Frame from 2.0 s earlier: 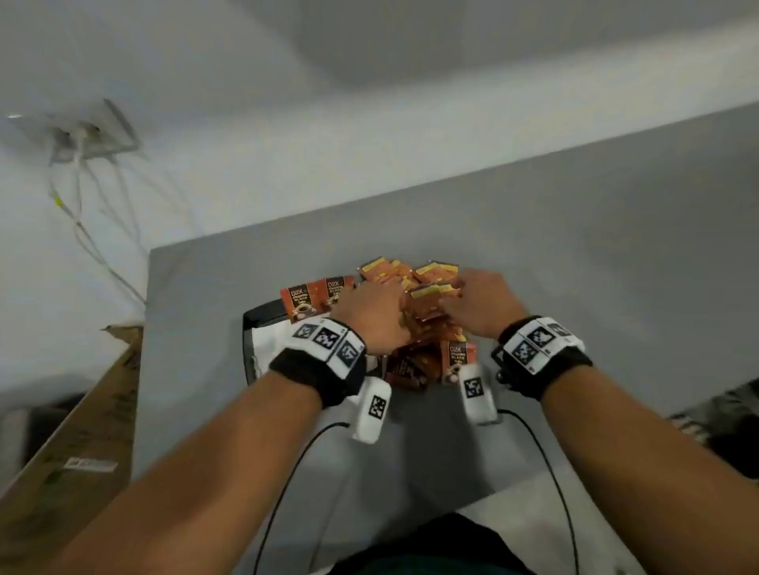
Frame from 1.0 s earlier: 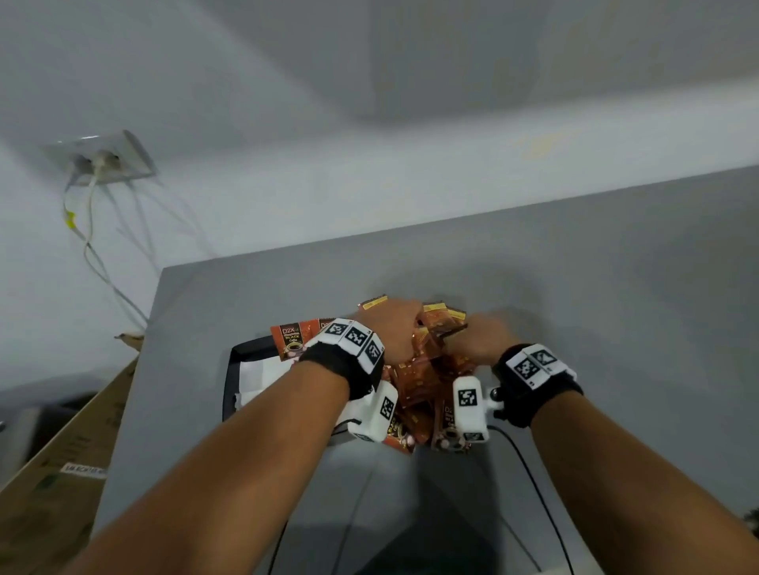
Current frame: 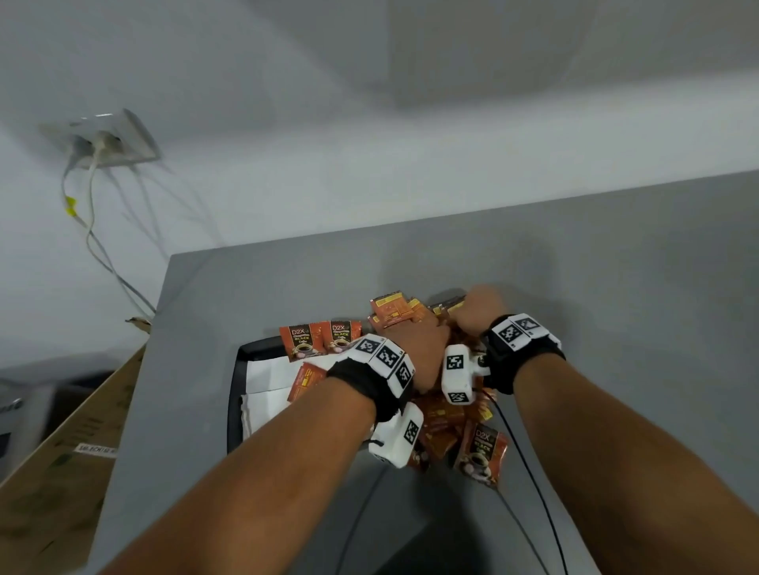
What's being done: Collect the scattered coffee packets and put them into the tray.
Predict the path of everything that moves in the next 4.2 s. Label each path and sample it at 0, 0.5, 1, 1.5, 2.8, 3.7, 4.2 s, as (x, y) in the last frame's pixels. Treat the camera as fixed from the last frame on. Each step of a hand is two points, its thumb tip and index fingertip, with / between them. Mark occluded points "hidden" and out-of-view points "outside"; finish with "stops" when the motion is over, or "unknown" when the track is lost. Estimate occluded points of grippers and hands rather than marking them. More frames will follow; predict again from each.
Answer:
bunch of orange coffee packets: (448, 308) (477, 294) (446, 340) (460, 332) (307, 437) (315, 437) (333, 438)
orange coffee packet with yellow stripe: (307, 381) (307, 381) (307, 381) (307, 381) (307, 381) (307, 381) (316, 401)
left hand: (434, 380)/(442, 344) (436, 360)/(433, 346) (404, 287)/(382, 299) (398, 309)/(393, 311) (285, 468)/(310, 407) (294, 461)/(312, 420) (319, 443)/(325, 408)
right hand: (450, 321)/(461, 328) (473, 305)/(480, 309) (433, 367)/(440, 344) (446, 346)/(447, 335) (314, 460)/(318, 429) (320, 482)/(325, 415) (348, 398)/(361, 372)

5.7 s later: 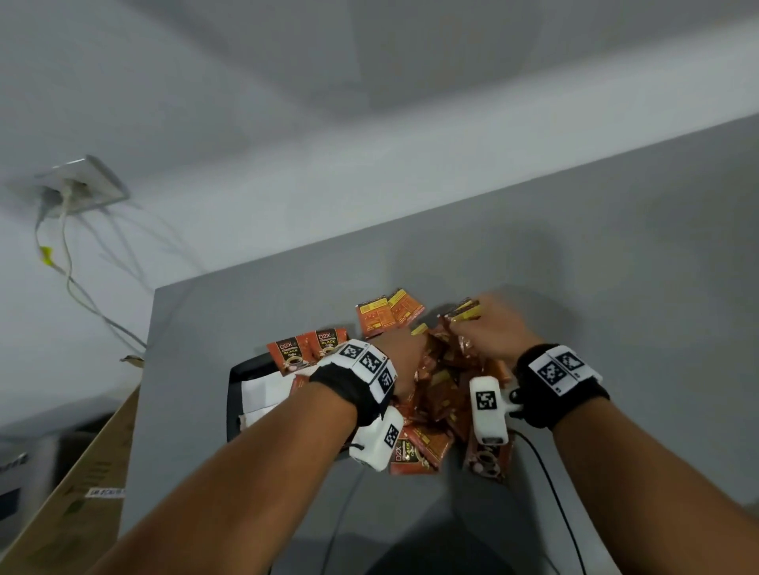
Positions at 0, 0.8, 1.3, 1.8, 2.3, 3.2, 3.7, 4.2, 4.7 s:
bunch of orange coffee packets: (460, 315) (484, 299) (454, 338) (451, 289) (394, 285) (436, 367) (459, 339) (496, 346) (478, 343)
bunch of orange coffee packets: hidden (431, 346) (425, 322) (404, 308) (370, 269) (405, 315) (425, 341) (446, 360) (442, 348)
left hand: (403, 392)/(415, 357) (435, 345)/(426, 326) (409, 332)/(414, 326) (393, 321)/(388, 315) (362, 278)/(357, 284) (404, 391)/(403, 382) (413, 348)/(401, 348) (436, 374)/(434, 336) (439, 362)/(429, 340)
right hand: (456, 328)/(457, 337) (472, 308)/(489, 326) (452, 345)/(459, 329) (449, 299)/(461, 313) (391, 301)/(403, 288) (431, 388)/(414, 359) (456, 362)/(456, 355) (490, 356)/(495, 353) (481, 357)/(489, 361)

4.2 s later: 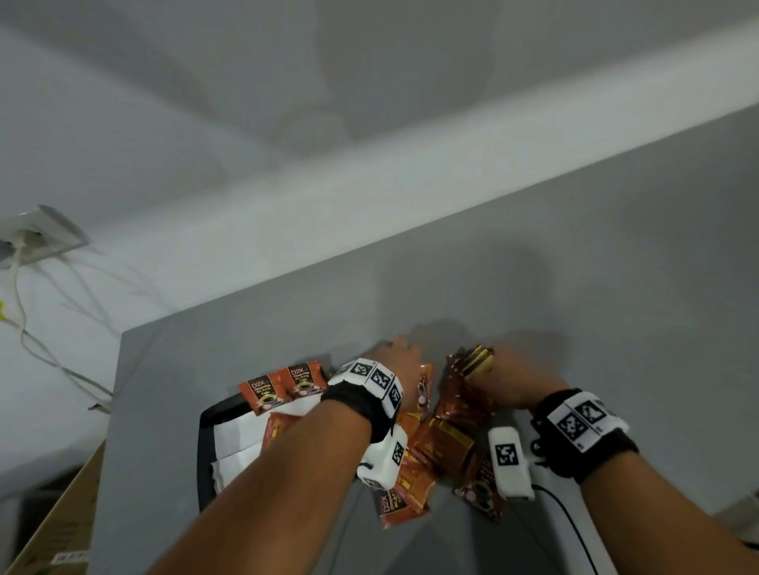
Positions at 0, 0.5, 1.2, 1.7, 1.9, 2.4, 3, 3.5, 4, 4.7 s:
bunch of orange coffee packets: (471, 366) (452, 366) (385, 382) (205, 532) (207, 539) (205, 546) (202, 548) (208, 544) (206, 543) (196, 541)
bunch of orange coffee packets: (423, 384) (418, 373) (289, 364) (249, 479) hidden hidden hidden hidden hidden hidden
left hand: (414, 400)/(410, 361) (415, 388)/(404, 366) (285, 378)/(281, 375) (233, 491)/(246, 457) (250, 491)/(251, 472) (267, 512)/(257, 461) (274, 526)/(271, 457) (249, 487)/(269, 451) (271, 510)/(276, 452) (276, 511)/(274, 438)
right hand: (465, 377)/(471, 374) (457, 379)/(465, 382) (401, 378)/(411, 377) (281, 474)/(272, 446) (263, 503)/(283, 449) (279, 518)/(274, 457) (274, 532)/(261, 439) (290, 468)/(278, 450) (281, 497)/(288, 462) (264, 500)/(273, 426)

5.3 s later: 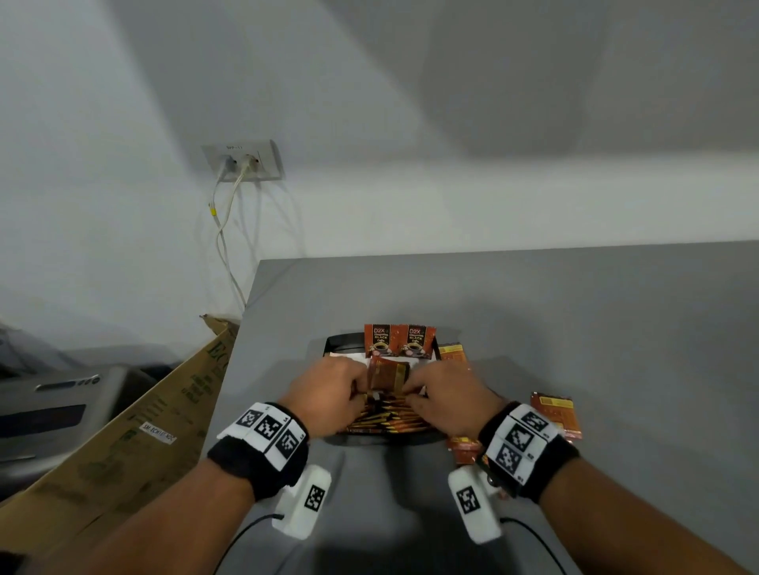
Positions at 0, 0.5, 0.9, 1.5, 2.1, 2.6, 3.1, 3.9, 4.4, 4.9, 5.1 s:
bunch of orange coffee packets: hidden hidden hidden hidden (532, 384) (553, 406) (540, 399) (566, 404) (528, 445) (571, 426) (571, 424)
bunch of orange coffee packets: hidden hidden hidden hidden hidden hidden hidden (512, 384) (516, 408) (519, 435) (521, 440)
left hand: (358, 394)/(361, 394) (365, 398)/(368, 399) (361, 389)/(364, 386) (455, 379)/(461, 371) (481, 393)/(477, 394) (485, 358)/(488, 347) (474, 360)/(475, 356) (502, 384)/(514, 386) (482, 429)/(491, 422) (499, 418)/(519, 404) (492, 448)/(516, 439)
right hand: (405, 391)/(398, 394) (402, 393)/(405, 409) (409, 390)/(418, 410) (497, 403)/(506, 399) (526, 400)/(533, 397) (544, 408)/(572, 405) (542, 412)/(560, 393) (550, 414)/(556, 404) (526, 461)/(546, 437) (561, 445)/(570, 443) (557, 435)/(563, 431)

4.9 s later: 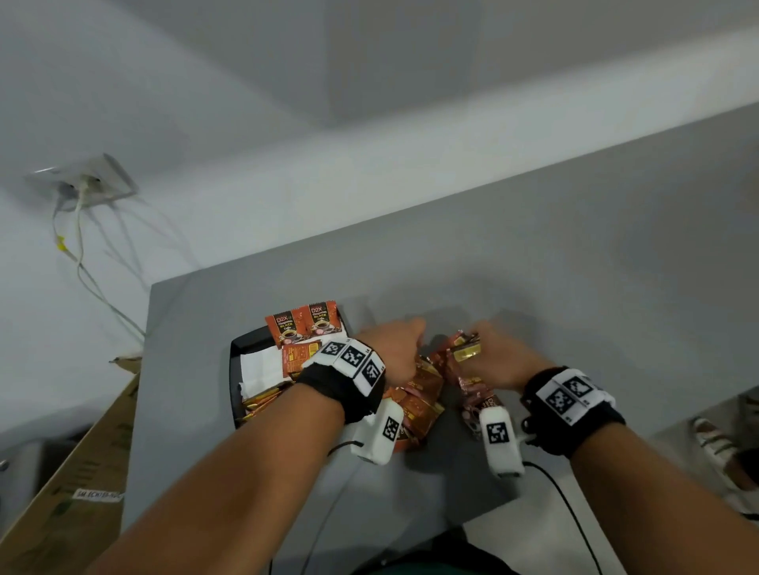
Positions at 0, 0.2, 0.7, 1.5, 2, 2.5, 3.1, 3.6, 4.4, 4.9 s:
bunch of orange coffee packets: (460, 351) (461, 349) (423, 374) (432, 342) (327, 313) (298, 375) (303, 379) (303, 378) (302, 377) (307, 368)
bunch of orange coffee packets: (423, 373) (422, 377) (408, 426) (406, 411) (273, 330) hidden hidden hidden hidden hidden
left hand: (403, 364)/(419, 347) (398, 393)/(418, 377) (391, 452)/(401, 407) (397, 421)/(405, 396) (250, 339)/(252, 334) (268, 393)/(282, 369) (290, 413)/(292, 354) (277, 396)/(292, 359) (266, 379)/(279, 364) (279, 370)/(279, 343)
right hand: (457, 370)/(461, 366) (453, 363)/(455, 357) (428, 396)/(427, 369) (421, 347)/(424, 355) (327, 326)/(322, 308) (288, 391)/(283, 360) (287, 397)/(295, 342) (289, 384)/(297, 354) (307, 360)/(295, 352) (309, 338)/(311, 352)

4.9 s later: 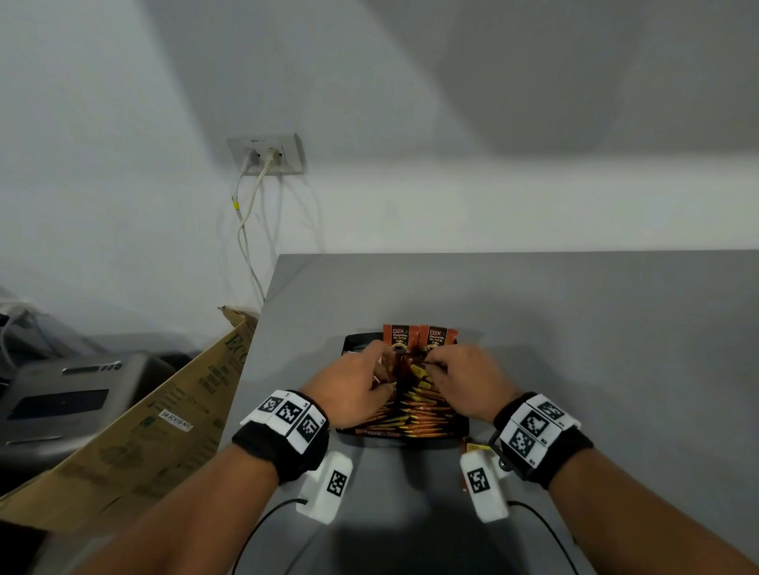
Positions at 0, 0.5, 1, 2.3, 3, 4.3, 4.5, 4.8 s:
bunch of orange coffee packets: (410, 389) (425, 395) (422, 395) (406, 404) (439, 419) stops
small bunch of orange coffee packets: hidden hidden hidden hidden (547, 448) (580, 514) (575, 470) (525, 379)
orange coffee packet: (474, 451) (474, 451) (474, 451) (474, 451) hidden (483, 524) (468, 469) (442, 370)
left hand: (392, 384)/(395, 356) (395, 388)/(393, 383) (395, 390)/(392, 384) (406, 433)/(411, 366) (511, 483)/(511, 472) (494, 519)/(496, 477) (502, 518)/(494, 507) (459, 372)/(454, 376)
right hand: (428, 362)/(425, 376) (445, 360)/(457, 379) (435, 375)/(435, 351) (424, 410)/(413, 370) (543, 460)/(539, 431) (592, 533)/(589, 502) (579, 474)/(580, 476) (532, 388)/(529, 383)

